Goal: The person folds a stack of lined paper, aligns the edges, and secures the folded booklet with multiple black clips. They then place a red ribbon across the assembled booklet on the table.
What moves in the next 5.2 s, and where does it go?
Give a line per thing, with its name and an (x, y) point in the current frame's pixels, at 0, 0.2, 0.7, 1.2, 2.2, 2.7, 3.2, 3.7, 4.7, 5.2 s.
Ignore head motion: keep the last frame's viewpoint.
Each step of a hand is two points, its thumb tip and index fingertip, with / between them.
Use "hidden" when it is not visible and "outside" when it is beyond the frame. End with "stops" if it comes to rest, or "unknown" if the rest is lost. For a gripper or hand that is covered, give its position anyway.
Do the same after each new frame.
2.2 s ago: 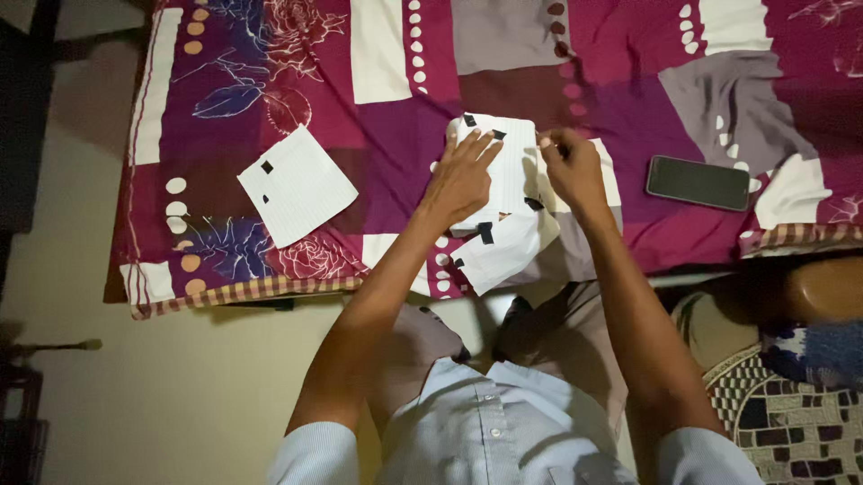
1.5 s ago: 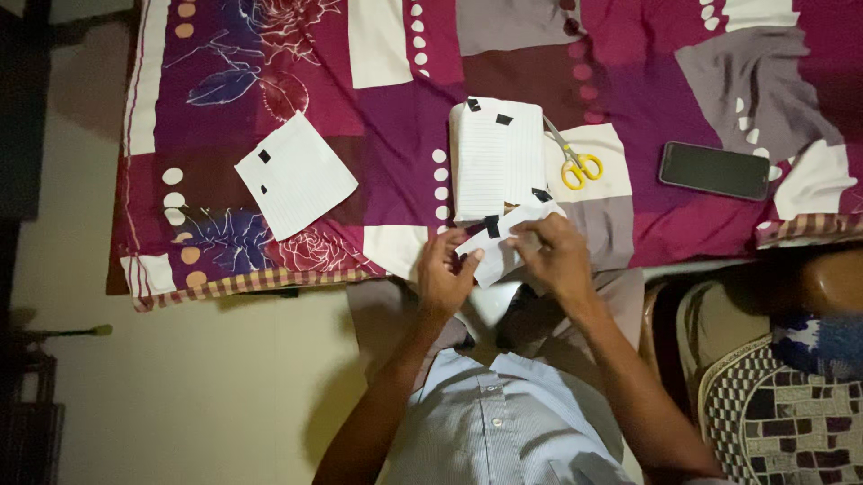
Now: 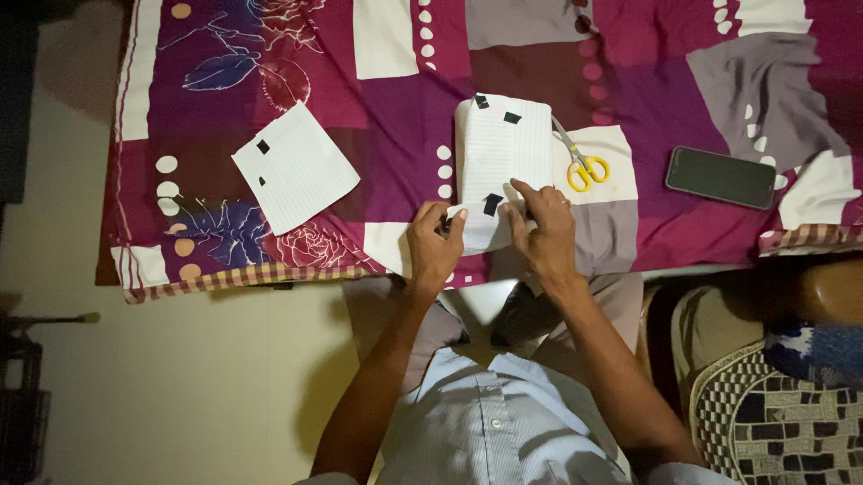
left hand: (463, 212)/(453, 209) (463, 211)/(453, 211) (466, 215)/(458, 213) (464, 207)/(457, 201) (460, 203)/(458, 204) (459, 210)/(449, 201) (490, 233)/(488, 206) (490, 238)/(487, 208) (494, 234)/(495, 206) (485, 242)/(501, 208)
right hand: (506, 208)/(511, 184) (504, 210)/(508, 185) (509, 190)/(505, 180) (503, 192)/(512, 189) (497, 189)/(503, 184) (495, 193)/(502, 187) (489, 198)/(511, 178) (495, 179)/(526, 163) (528, 216)/(554, 204) (531, 223)/(536, 204)

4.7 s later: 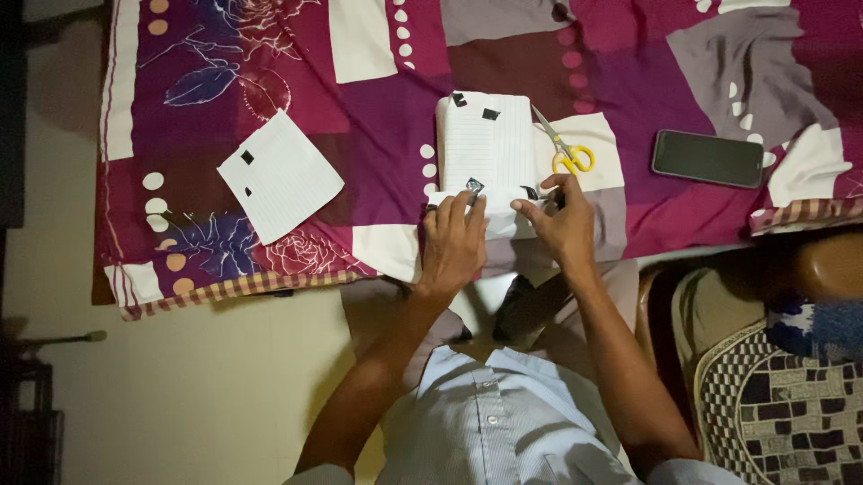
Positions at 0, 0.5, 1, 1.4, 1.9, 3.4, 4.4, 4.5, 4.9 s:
lined paper sheet with black tape tabs: (492, 216) (492, 219) (496, 222) (491, 226) (484, 229) (475, 227) stops
left hand: (483, 226)/(482, 198) (475, 235)/(488, 200) (490, 229)/(489, 197) (510, 234)/(514, 199) (500, 226)/(526, 198) (513, 228)/(523, 202) (498, 222)/(522, 204) stops
right hand: (516, 206)/(542, 192) (519, 213)/(523, 193) (563, 213)/(562, 206) (561, 215)/(567, 203) (549, 226)/(554, 216) (524, 201)/(527, 195) (513, 228)/(516, 218) (510, 234)/(517, 219) (520, 224)/(528, 199)

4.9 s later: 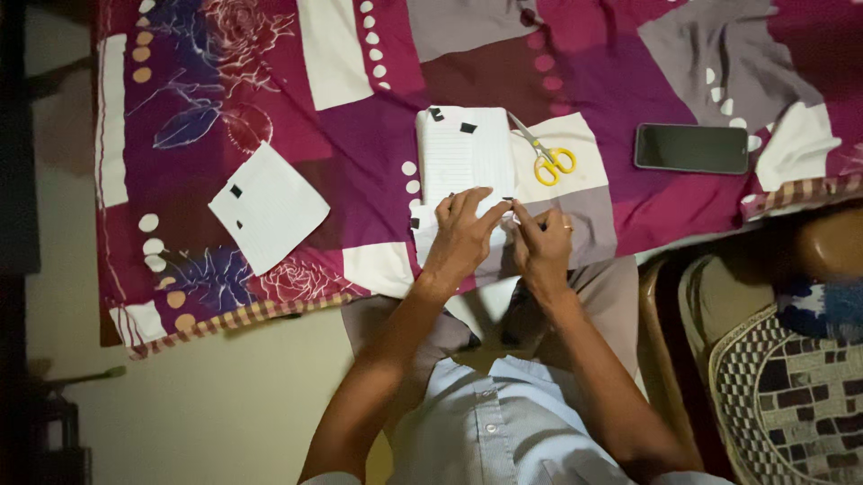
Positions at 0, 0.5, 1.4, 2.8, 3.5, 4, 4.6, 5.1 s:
lined paper sheet with black tape tabs: (467, 233) (467, 231) (467, 233) (476, 230) (478, 236) (478, 235) (481, 231) (484, 229)
left hand: (493, 225)/(510, 203) (495, 224)/(507, 198) (494, 225)/(507, 200) (479, 238)/(474, 222) (452, 221)/(433, 211) (449, 225)/(433, 210) (455, 222)/(437, 211) (460, 221)/(440, 214)
right hand: (511, 226)/(515, 201) (507, 220)/(514, 202) (515, 214)/(515, 202) (514, 216)/(512, 202) (516, 223)/(510, 207) (452, 196)/(445, 188) (435, 195)/(420, 186) (434, 202)/(429, 183)

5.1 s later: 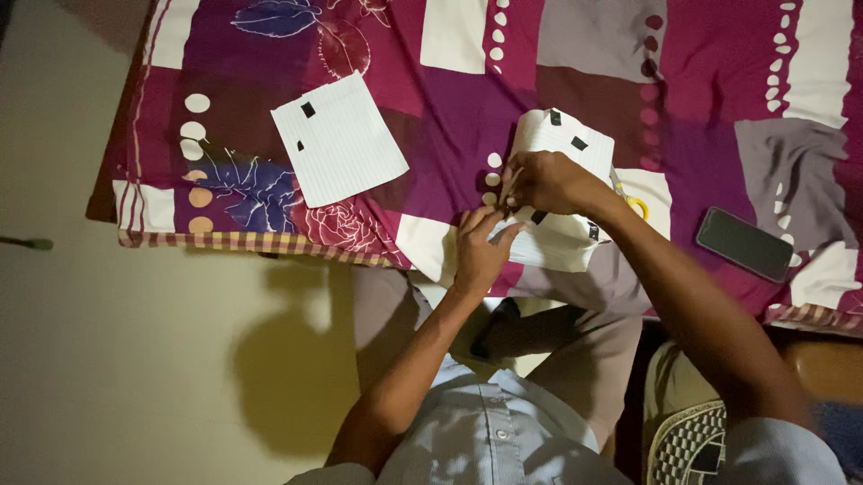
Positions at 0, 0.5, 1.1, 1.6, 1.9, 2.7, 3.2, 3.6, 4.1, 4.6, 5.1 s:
box wrapped in lined paper with black tape: (560, 170) (560, 170) (560, 170) (560, 170) (560, 170) (560, 170) (571, 183) (570, 185) (570, 184) (584, 172) (577, 166)
lined paper sheet with black tape tabs: (547, 242) (548, 243) (542, 240) (542, 240) (545, 242) (548, 251) (531, 244) (527, 248) (530, 246) (553, 241) (560, 224)
left hand: (522, 227)/(504, 214) (516, 228)/(505, 211) (516, 227)/(495, 191) (510, 224)/(508, 201) (511, 226)/(512, 202) (526, 226)/(511, 213) (563, 176)/(521, 175) (560, 182)/(509, 187) (555, 186)/(528, 184) (553, 175)/(528, 170) (560, 176)/(533, 176)
right hand: (513, 200)/(513, 180) (510, 203)/(504, 191) (513, 204)/(516, 185) (532, 240)/(520, 204) (528, 239)/(523, 203) (604, 242)/(604, 233) (589, 240)/(592, 227) (588, 238)/(585, 225) (594, 237)/(591, 221) (549, 264)/(564, 263) (546, 233)/(552, 233)

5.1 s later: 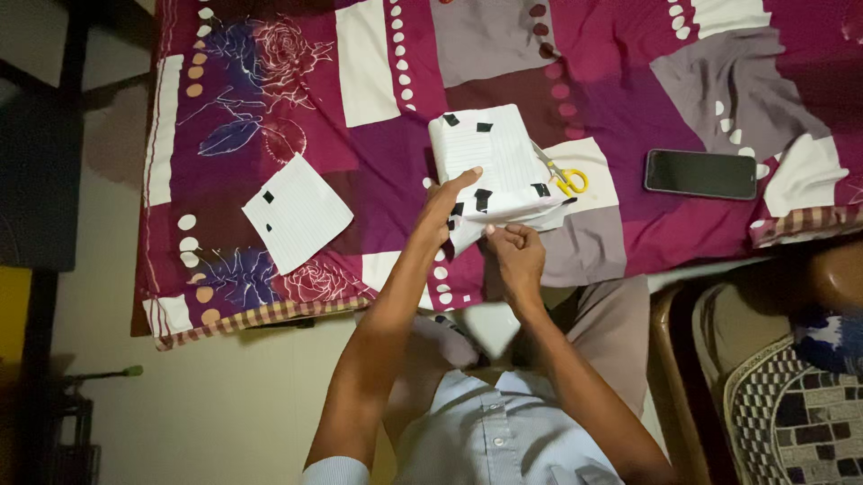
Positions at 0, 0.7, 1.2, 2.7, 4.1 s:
left hand: (477, 175)/(470, 182) (472, 170)/(448, 178) (471, 171)/(462, 174) (476, 167)/(444, 182) (480, 182)/(474, 195)
right hand: (492, 229)/(506, 226) (502, 229)/(509, 214) (504, 228)/(500, 222) (480, 235)/(483, 220) (485, 243)/(482, 233)

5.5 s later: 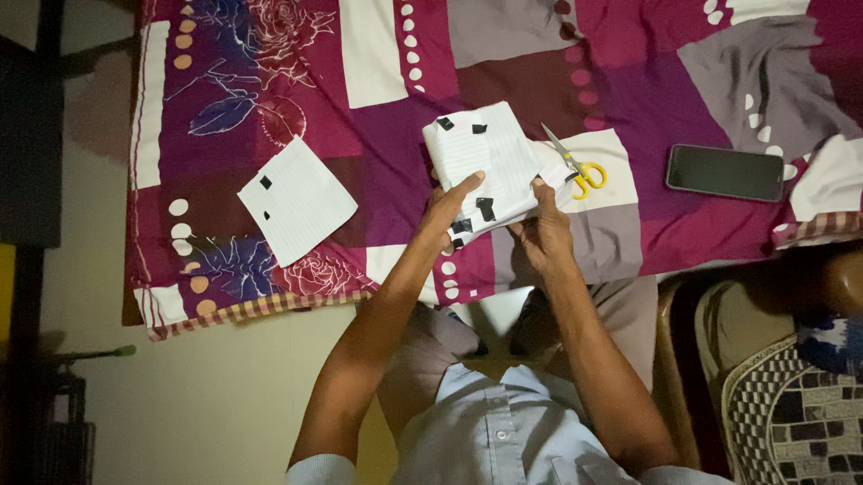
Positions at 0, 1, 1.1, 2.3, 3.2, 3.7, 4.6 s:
lined paper sheet with black tape tabs: (516, 209) (509, 214) (509, 217) (502, 217) stops
left hand: (480, 179)/(470, 183) (461, 243)/(443, 230) (461, 240)/(448, 226) (458, 236)/(430, 217) (446, 214)/(452, 212) (451, 215)/(446, 214) (457, 213)/(450, 204)

